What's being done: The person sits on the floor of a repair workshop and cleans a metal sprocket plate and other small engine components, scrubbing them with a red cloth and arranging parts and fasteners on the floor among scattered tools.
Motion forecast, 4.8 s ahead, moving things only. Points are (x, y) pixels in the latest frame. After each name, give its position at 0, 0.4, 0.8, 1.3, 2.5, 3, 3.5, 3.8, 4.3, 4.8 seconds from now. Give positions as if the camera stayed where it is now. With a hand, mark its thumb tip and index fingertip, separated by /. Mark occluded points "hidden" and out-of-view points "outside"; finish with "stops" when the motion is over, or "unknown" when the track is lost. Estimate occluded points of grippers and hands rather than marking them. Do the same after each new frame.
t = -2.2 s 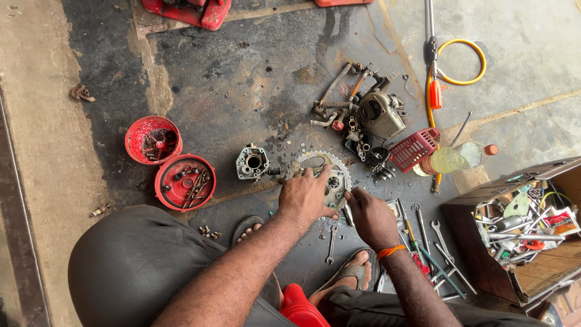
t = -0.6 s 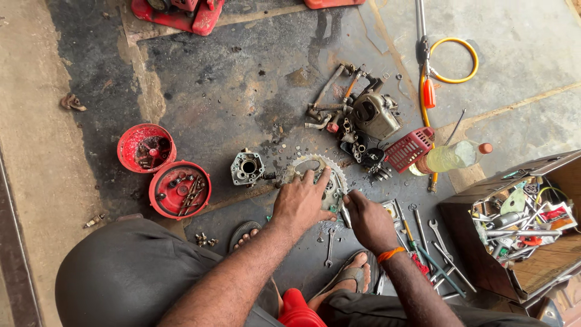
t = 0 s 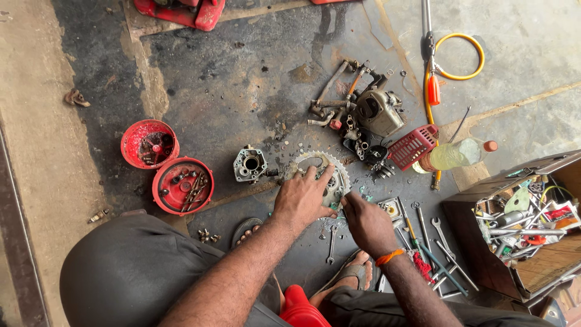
left hand: (335, 218)/(330, 162) (335, 218)/(329, 161) (334, 219)/(330, 162) (336, 217)/(327, 160) (329, 214)/(320, 156) (329, 217)/(329, 164) stops

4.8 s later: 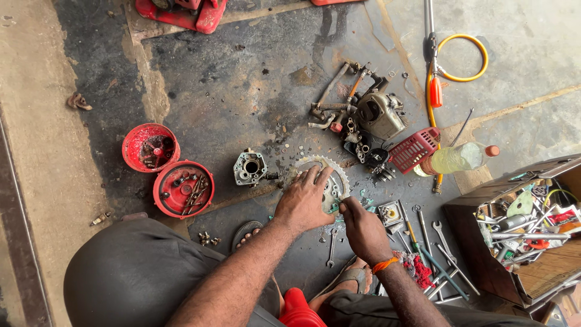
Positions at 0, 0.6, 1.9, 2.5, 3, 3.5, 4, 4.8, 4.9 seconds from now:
left hand: (332, 218)/(327, 166) (334, 218)/(327, 165) (335, 218)/(326, 164) (337, 218)/(328, 166) (339, 215)/(324, 164) (339, 217)/(327, 164) (332, 231)/(325, 161) stops

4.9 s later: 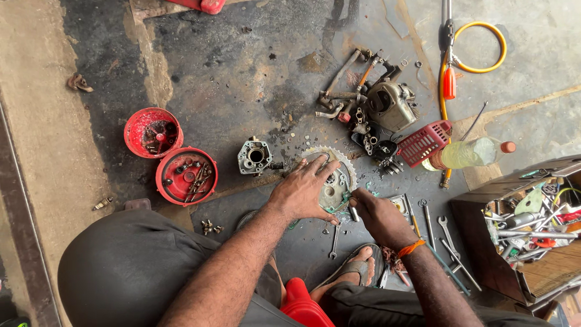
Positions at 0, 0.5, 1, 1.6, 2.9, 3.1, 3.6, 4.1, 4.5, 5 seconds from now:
thin metal scraper blade: (350, 193) (351, 194) (349, 195) (349, 193) (345, 201) (340, 206) (353, 205) (353, 210) (353, 215) (352, 190)
green gasket scrap: (346, 195) (346, 195) (346, 195) (346, 195) (346, 195) (346, 195) (346, 195) (346, 200) (366, 227) hidden
right hand: (352, 204)/(354, 203) (351, 201)/(353, 203) (352, 204)/(354, 203) (350, 200)/(354, 202) (347, 207)/(351, 207) (342, 209)/(346, 211) (354, 202)/(354, 211) (329, 196)/(343, 185) (345, 219)/(358, 214) (356, 196)/(357, 195)

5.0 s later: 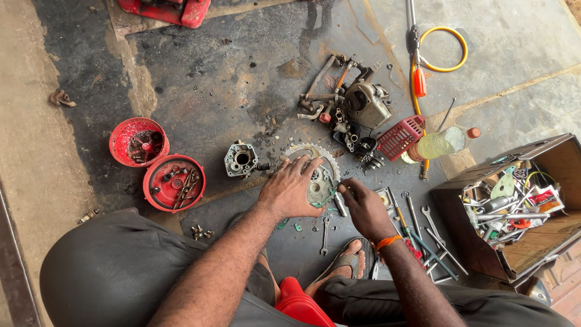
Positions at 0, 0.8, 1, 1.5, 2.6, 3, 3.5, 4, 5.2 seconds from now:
right hand: (341, 189)/(342, 189) (337, 195)/(342, 197) (338, 196)/(343, 198) (336, 196)/(343, 197) (339, 194)/(344, 197) (338, 192)/(344, 195) (339, 193)/(344, 196) (338, 193)/(344, 197) (339, 204)/(341, 200)

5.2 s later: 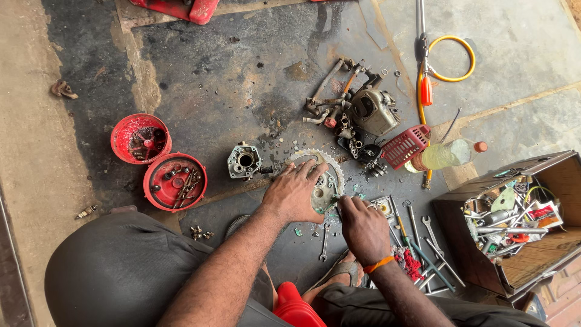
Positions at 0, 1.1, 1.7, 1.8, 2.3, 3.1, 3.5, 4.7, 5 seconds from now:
thin metal scraper blade: (337, 198) (342, 186) (338, 187) (338, 198) (333, 197) (334, 179) (345, 191) (344, 189) (340, 195)
left hand: (319, 224)/(324, 162) (319, 223)/(324, 162) (319, 223)/(324, 162) (320, 222)/(325, 161) (320, 224)/(325, 162) (321, 225)/(326, 162) (324, 223)/(323, 161) (332, 226)/(318, 161) (333, 228)/(321, 161)
right hand: (341, 211)/(343, 207) (348, 193)/(348, 188) (350, 196)/(344, 190) (349, 204)/(344, 198) (339, 197)/(341, 193) (338, 186)/(340, 183) (348, 196)/(351, 194) (349, 195)/(353, 193) (345, 203)/(348, 202)

